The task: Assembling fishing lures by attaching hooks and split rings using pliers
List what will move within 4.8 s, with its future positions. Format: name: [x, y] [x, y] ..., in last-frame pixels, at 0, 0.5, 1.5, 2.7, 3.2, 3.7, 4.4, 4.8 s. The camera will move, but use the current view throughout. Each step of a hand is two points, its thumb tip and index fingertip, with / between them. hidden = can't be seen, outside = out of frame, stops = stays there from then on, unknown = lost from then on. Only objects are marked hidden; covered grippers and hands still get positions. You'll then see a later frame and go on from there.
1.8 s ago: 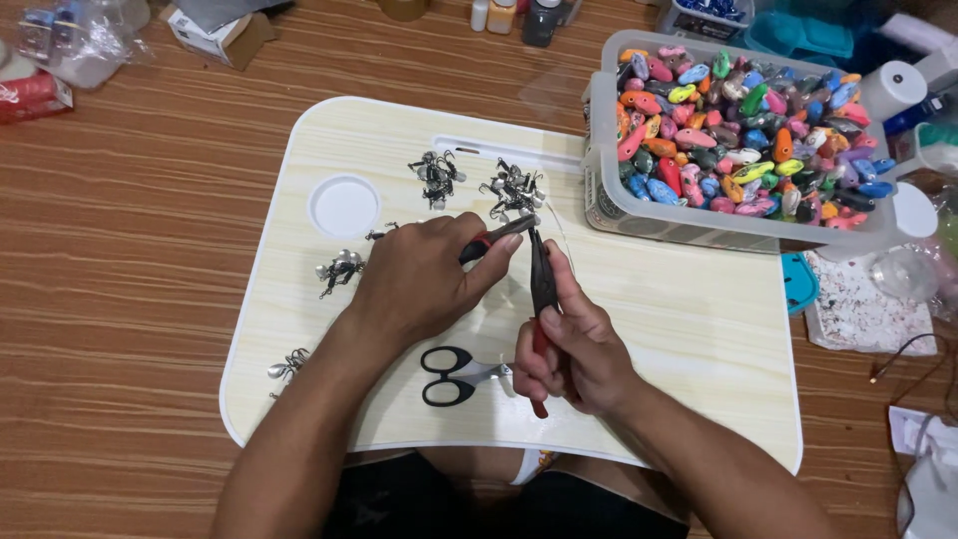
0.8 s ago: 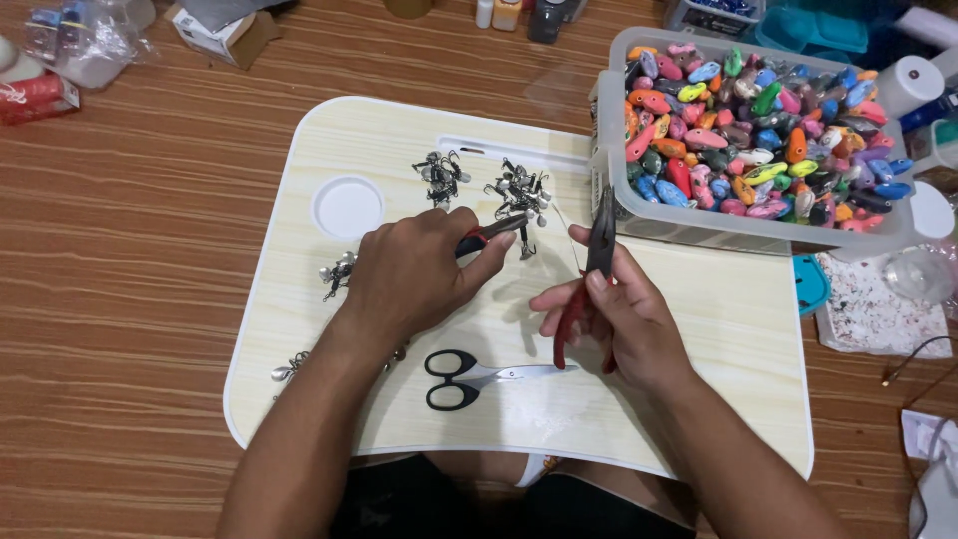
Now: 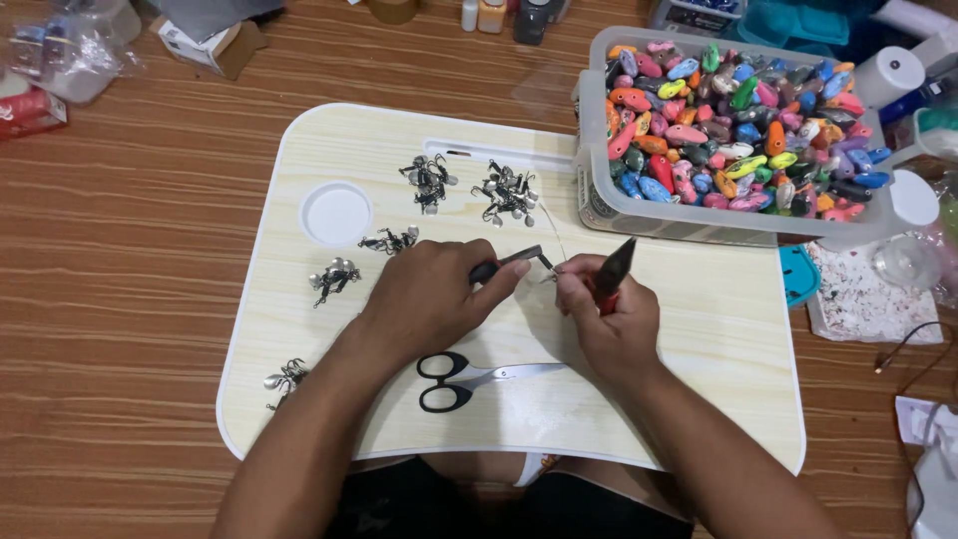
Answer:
red-handled long-nose pliers: [609, 281] [632, 256] [626, 268] [601, 300] [592, 297] [595, 278] [601, 257] [600, 262]
small red-and-black pliers: [491, 268] [501, 277] [487, 303] stops
black fishing hook with metal blade: [549, 268] [585, 263] [548, 267] [533, 278] [532, 275] hidden hidden hidden
left hand: [518, 270]/[486, 283] [504, 302]/[486, 265] [541, 289]/[556, 253] [530, 299]/[553, 272] [527, 289]/[543, 271] [428, 199]/[434, 174] [368, 231]/[362, 223] [395, 247]/[378, 256]
right hand: [561, 283]/[561, 272] [610, 247]/[598, 257] [616, 287]/[599, 235] [597, 311]/[574, 282] [589, 305]/[577, 302] [591, 290]/[577, 263] [591, 275]/[591, 276] [589, 283]/[588, 271]

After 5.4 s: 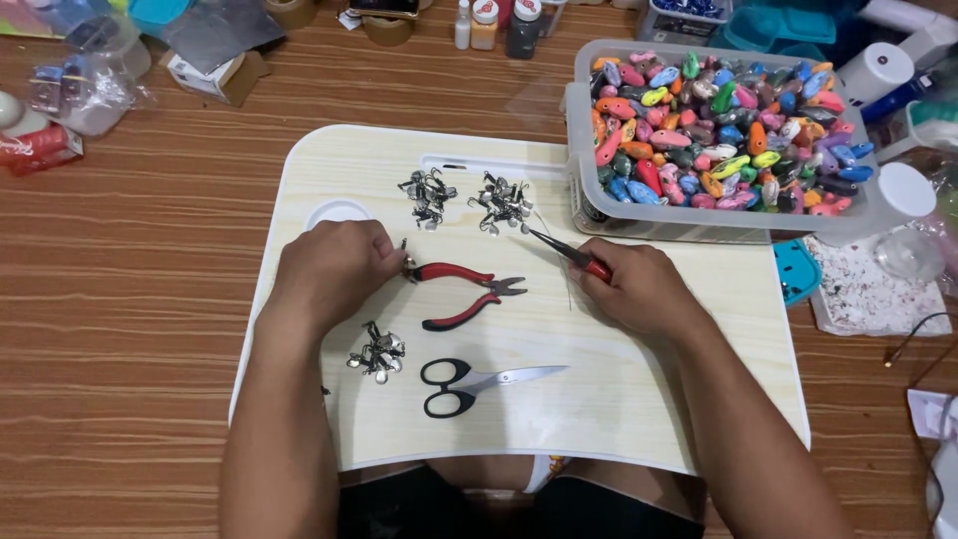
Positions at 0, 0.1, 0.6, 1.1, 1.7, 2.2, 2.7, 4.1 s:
red-handled long-nose pliers: [585, 262] [586, 263] [585, 265] [584, 268] [581, 267] [588, 253] [600, 291] [570, 289]
black fishing hook with metal blade: hidden hidden hidden hidden hidden [452, 227] [553, 262] [517, 288]
left hand: [385, 261]/[380, 274] [377, 252]/[380, 264] [382, 242]/[386, 242] [370, 244]/[376, 218] [350, 263]/[356, 274] [439, 235]/[443, 232] [538, 287]/[545, 276] [510, 266]/[508, 269]
right hand: [582, 283]/[579, 269] [580, 283]/[577, 268] [579, 285]/[576, 269] [579, 286]/[574, 269] [578, 289]/[571, 270] [565, 275]/[565, 273] [545, 284]/[553, 271] [531, 300]/[531, 292]

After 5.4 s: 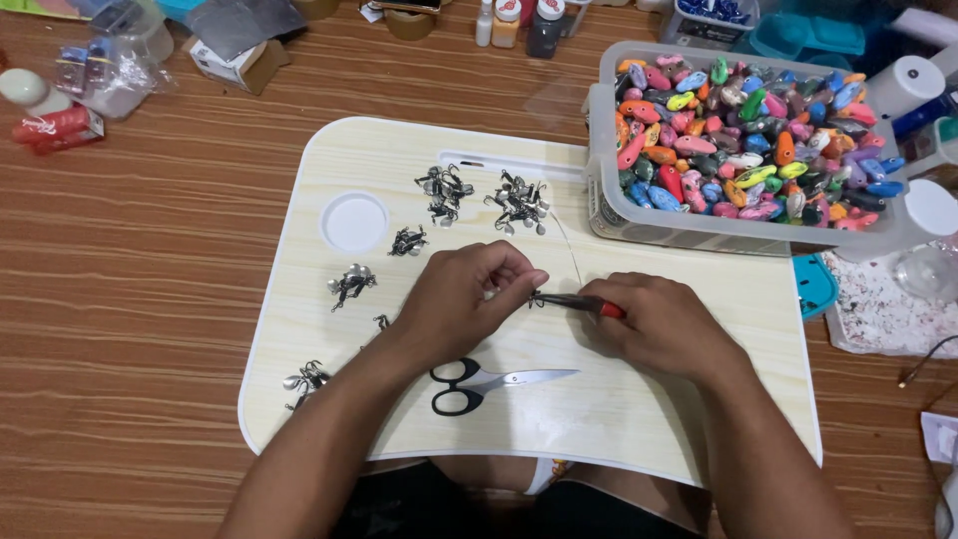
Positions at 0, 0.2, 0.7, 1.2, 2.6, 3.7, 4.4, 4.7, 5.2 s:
red-handled long-nose pliers: [597, 305] [597, 306] [595, 308] [607, 298] [611, 300] [608, 305] [611, 302] [612, 306] [639, 294]
black fishing hook with metal blade: [534, 299] [531, 305] [534, 307] [541, 287] [549, 285] [547, 289] [553, 292] [552, 295] [551, 286]
left hand: [535, 286]/[527, 286] [536, 283]/[530, 284] [536, 289]/[536, 290] [552, 305]/[561, 263] [551, 307]/[564, 269] [548, 314]/[569, 270] [551, 312]/[569, 270] [555, 315]/[572, 275] [558, 311]/[561, 263]
right hand: [606, 324]/[596, 319] [602, 323]/[596, 320] [602, 314]/[610, 318] [608, 310]/[612, 309] [615, 310]/[629, 320] [612, 317]/[620, 320] [617, 315]/[621, 314] [618, 320]/[625, 320] [595, 296]/[586, 285]

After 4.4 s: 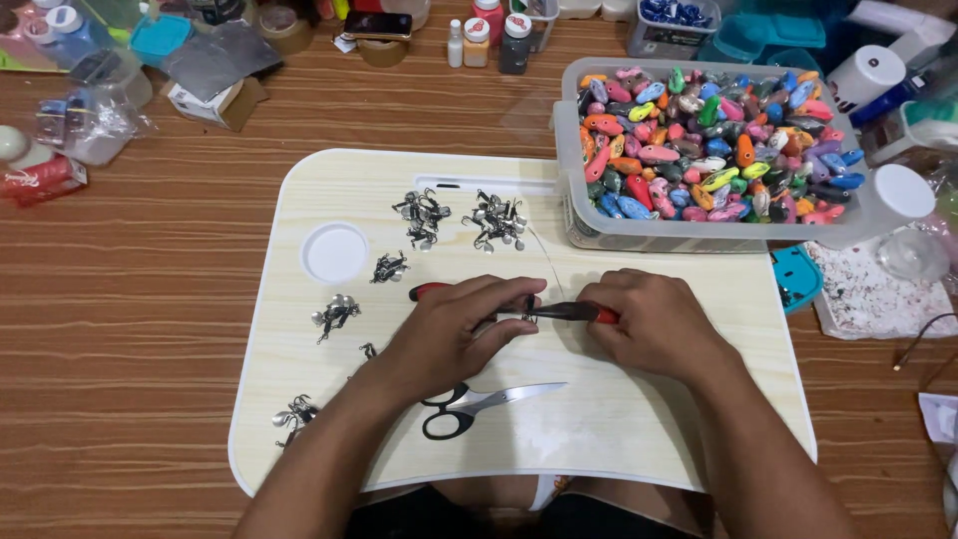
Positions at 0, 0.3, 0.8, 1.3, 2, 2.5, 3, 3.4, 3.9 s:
red-handled long-nose pliers: [591, 311] [593, 315] [614, 304] [598, 328] [624, 331] [594, 349] [603, 339] [575, 305] [517, 343]
small red-and-black pliers: [431, 292] [431, 292] [431, 292] [431, 292] [481, 271] [502, 315] [511, 298] [454, 267] [436, 269]
black fishing hook with metal blade: [530, 307] [529, 310] [524, 304] [540, 301] [569, 291] [548, 306] [557, 298] [496, 268] [485, 268]
left hand: [526, 329]/[541, 286] [530, 333]/[543, 291] [532, 328]/[531, 280] [507, 318]/[515, 258] [481, 295]/[482, 285] [509, 327]/[511, 321] [516, 308]/[502, 307] [474, 267]/[432, 276] [466, 257]/[416, 285]
right hand: [598, 325]/[602, 323] [599, 329]/[607, 329] [572, 308]/[561, 298] [556, 309]/[556, 309] [586, 301]/[588, 306] [556, 315]/[562, 323] [566, 305]/[568, 312] [553, 313]/[542, 284] [511, 361]/[508, 283]

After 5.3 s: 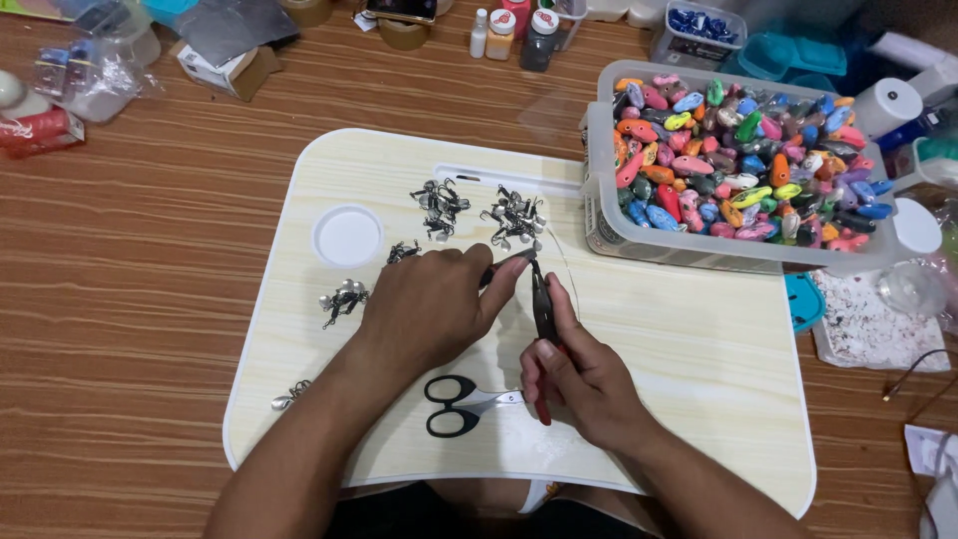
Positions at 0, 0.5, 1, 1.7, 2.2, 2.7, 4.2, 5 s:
red-handled long-nose pliers: [546, 332] [566, 341] [551, 365] [609, 320] [644, 295] [667, 320] [627, 318] [621, 329]
small red-and-black pliers: [493, 271] [510, 274] [485, 253] [492, 276] [507, 297] [464, 290] stops
black fishing hook with metal blade: [534, 265] [550, 276] [527, 259] [536, 285] [582, 296] [601, 330] [560, 303] [556, 318]
left hand: [515, 265]/[470, 291] [535, 273]/[490, 286] [508, 248]/[460, 263] [514, 274]/[469, 291] [525, 305]/[494, 291] [569, 321]/[569, 294] [560, 324]/[573, 295] [557, 334]/[581, 314]
right hand: [543, 348]/[547, 274] [569, 347]/[557, 282] [540, 383]/[526, 302] [571, 324]/[578, 274] [613, 283]/[601, 296] [634, 313]/[625, 334] [629, 327]/[601, 297] [609, 337]/[613, 332]

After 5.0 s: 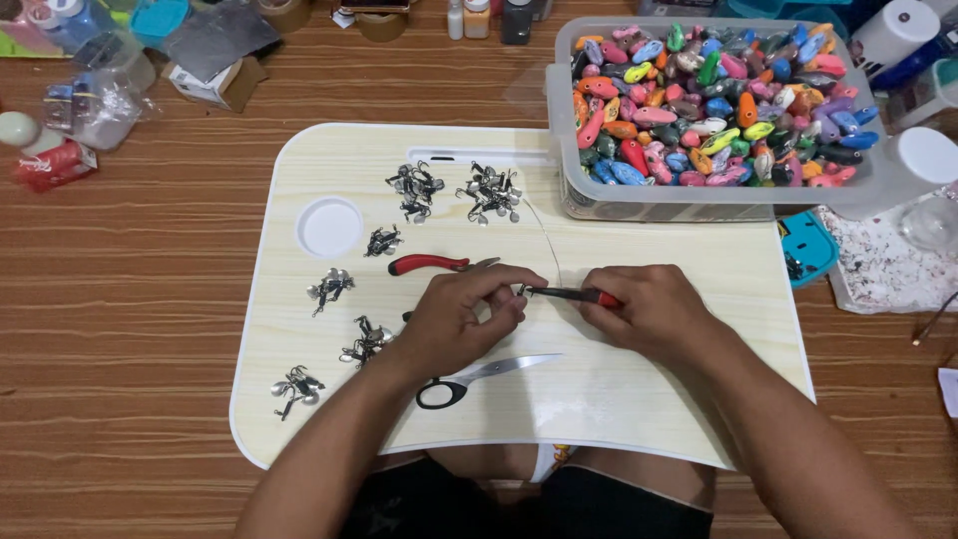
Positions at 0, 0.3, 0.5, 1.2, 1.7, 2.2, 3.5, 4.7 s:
red-handled long-nose pliers: [594, 296] [601, 299] [592, 289] [590, 291] [581, 281] [551, 313] [626, 257] [625, 280]
black fishing hook with metal blade: [522, 290] [528, 296] [514, 279] [540, 296] [512, 228] [511, 249] [584, 274] [554, 264]
left hand: [517, 305]/[538, 283] [525, 313]/[541, 294] [511, 297]/[527, 274] [522, 302]/[528, 289] [503, 205]/[510, 180] [504, 229]/[511, 207] [558, 281]/[561, 265] [554, 278]/[570, 250]
right hand: [583, 305]/[587, 301] [590, 308]/[597, 306] [599, 299]/[592, 288] [553, 303]/[553, 292] [568, 299]/[546, 278] [552, 323]/[519, 322] [601, 256]/[593, 273] [633, 295]/[602, 261]

